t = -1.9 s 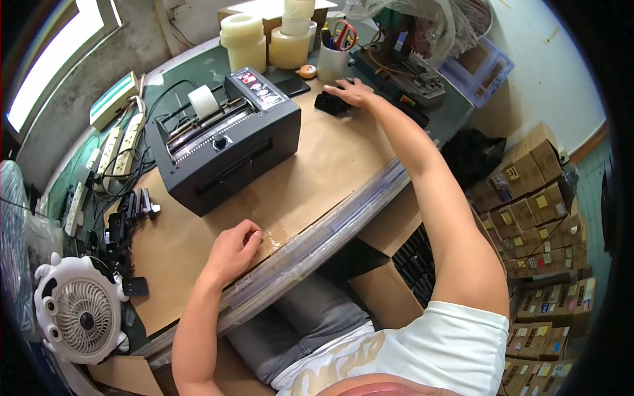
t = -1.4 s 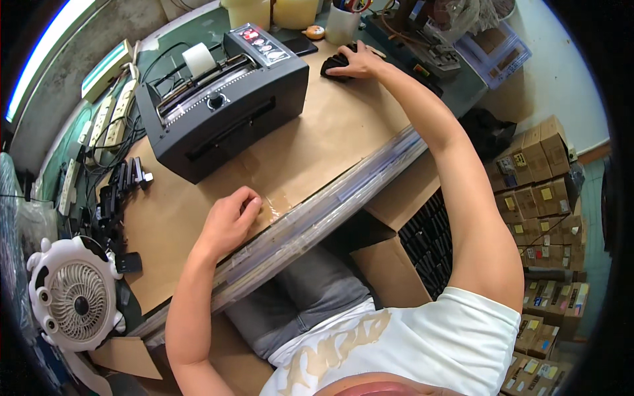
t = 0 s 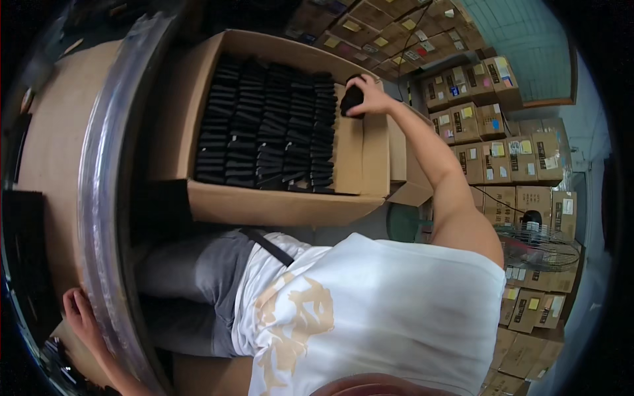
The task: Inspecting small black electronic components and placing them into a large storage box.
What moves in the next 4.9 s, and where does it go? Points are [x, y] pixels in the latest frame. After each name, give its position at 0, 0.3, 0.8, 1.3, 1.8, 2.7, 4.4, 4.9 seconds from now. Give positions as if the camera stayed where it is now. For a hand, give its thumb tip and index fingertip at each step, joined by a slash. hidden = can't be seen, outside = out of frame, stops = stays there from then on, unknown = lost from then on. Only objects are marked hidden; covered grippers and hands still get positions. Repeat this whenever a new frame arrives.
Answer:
stack of black power adapters: [352, 99] [342, 108] [339, 111] [343, 112] [344, 112] hidden hidden hidden
black power adapter: hidden hidden hidden hidden hidden hidden [81, 388] [85, 344]
left hand: [76, 294]/[81, 293] [76, 298]/[78, 295] [73, 299]/[75, 297] [75, 299]/[78, 296] [76, 299]/[79, 296] [89, 291]/[88, 283] [82, 381]/[68, 379] [81, 354]/[80, 335]
right hand: [351, 111]/[348, 87] [348, 120]/[336, 96] [343, 122]/[342, 91] [346, 108]/[342, 87] [350, 98]/[359, 93] [258, 115]/[255, 113] unknown

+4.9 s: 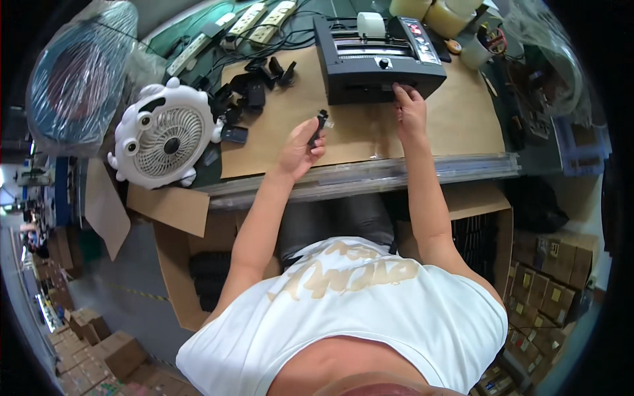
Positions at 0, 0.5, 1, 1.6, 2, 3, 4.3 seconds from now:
black power adapter: [318, 129] [331, 135] [336, 137] [336, 131] [338, 133] [367, 129] [461, 304]
left hand: [307, 120]/[324, 124] [322, 119]/[337, 118] [331, 133]/[340, 116] [333, 154]/[338, 117] [337, 156]/[342, 119] [353, 157]/[353, 124] [304, 148]/[304, 139]
right hand: [396, 87]/[392, 91] [345, 135]/[345, 136] [337, 140]/[341, 137] [334, 143]/[342, 134] [337, 140]/[338, 118] [370, 133]/[370, 122] [459, 305]/[465, 306]

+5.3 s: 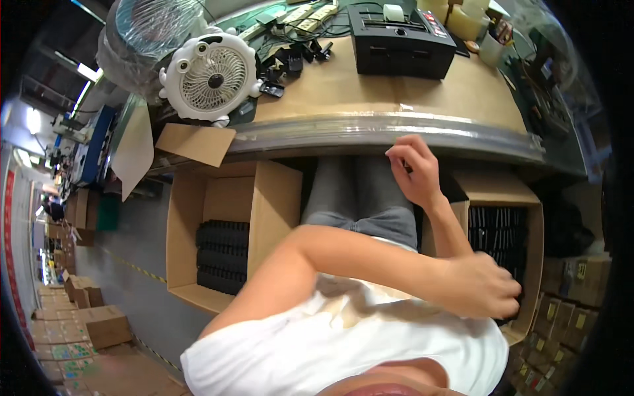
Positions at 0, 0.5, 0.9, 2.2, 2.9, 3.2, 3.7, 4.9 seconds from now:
black power adapter: [272, 90] [271, 81] [341, 93] [367, 81] [369, 85] [371, 84] [376, 87] [481, 332]
left hand: [488, 290]/[492, 287] [276, 96]/[275, 93] [342, 89]/[342, 84] [362, 71]/[379, 78] [368, 83]/[380, 82] [369, 82]/[380, 80] [375, 73]/[384, 79] [412, 190]/[421, 200]
right hand: [400, 160]/[396, 157] [455, 52]/[459, 43] [442, 37]/[442, 33] [377, 77]/[379, 83] [378, 81]/[382, 82] [377, 84]/[378, 76] [382, 76]/[380, 70] [477, 337]/[481, 336]

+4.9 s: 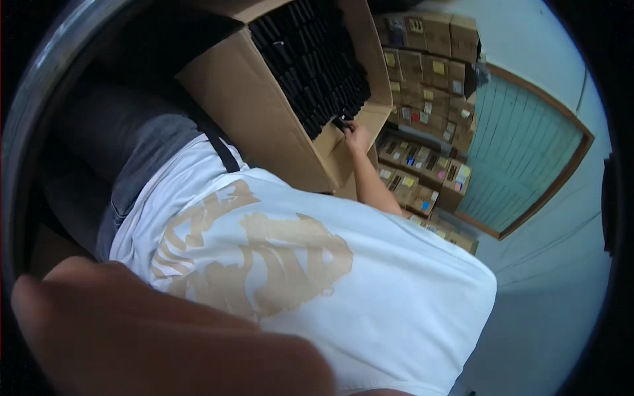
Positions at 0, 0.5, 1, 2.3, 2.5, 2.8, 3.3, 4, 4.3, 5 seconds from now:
left hand: outside/[300, 388] outside [47, 323]/[60, 340] unknown

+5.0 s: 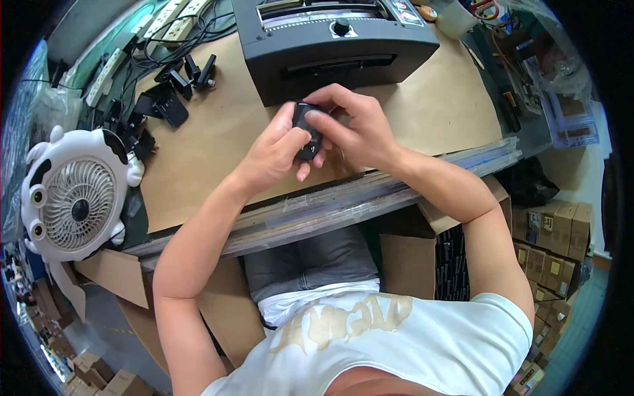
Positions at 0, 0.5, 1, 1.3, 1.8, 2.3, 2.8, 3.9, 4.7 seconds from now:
black power adapter: [307, 131] [299, 133] [453, 90] [462, 78] stops
black power adapter: [172, 111] [172, 111] [173, 110] [174, 109] [175, 109] [298, 133] [326, 132] [326, 121] [322, 119]
left hand: [309, 134]/[323, 122] [300, 118]/[321, 125] [184, 98]/[173, 93] [190, 104]/[176, 99] [187, 142]/[184, 111] [295, 146]/[307, 113] [331, 134]/[330, 112] [322, 143]/[336, 97] [327, 143]/[335, 100]
right hand: [318, 116]/[321, 115] [334, 127]/[312, 121] [459, 93]/[459, 93] [468, 80]/[469, 82] [409, 21]/[410, 12] [448, 38]/[433, 39] [375, 57]/[362, 73] [337, 129]/[340, 125] [337, 130]/[340, 125]

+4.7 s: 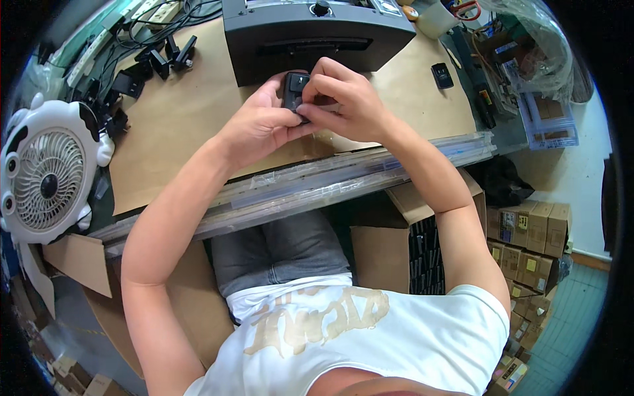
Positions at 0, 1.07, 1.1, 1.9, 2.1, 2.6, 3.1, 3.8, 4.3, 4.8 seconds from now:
black power adapter: [295, 97] [318, 92] [316, 91] [339, 106] [406, 92] [437, 73] stops
black power adapter: [185, 52] [185, 52] [185, 52] [185, 52] [181, 53] [171, 54] [231, 113] [298, 114] [294, 105] [293, 106]
left hand: [298, 121]/[309, 80] [324, 125]/[328, 73] [323, 122]/[326, 72] [273, 96]/[276, 84] [187, 42]/[181, 37] [184, 72]/[182, 66] [229, 97]/[232, 102] [300, 89]/[311, 104] [288, 72]/[313, 99] [293, 88]/[312, 98]
right hand: [309, 109]/[313, 104] [312, 110]/[304, 87] [311, 111]/[303, 87] [357, 108]/[347, 77] [416, 93]/[419, 81] [437, 70]/[442, 69] [389, 15]/[388, 7] [347, 50]/[343, 56] [311, 86]/[316, 92] [310, 90]/[318, 95]

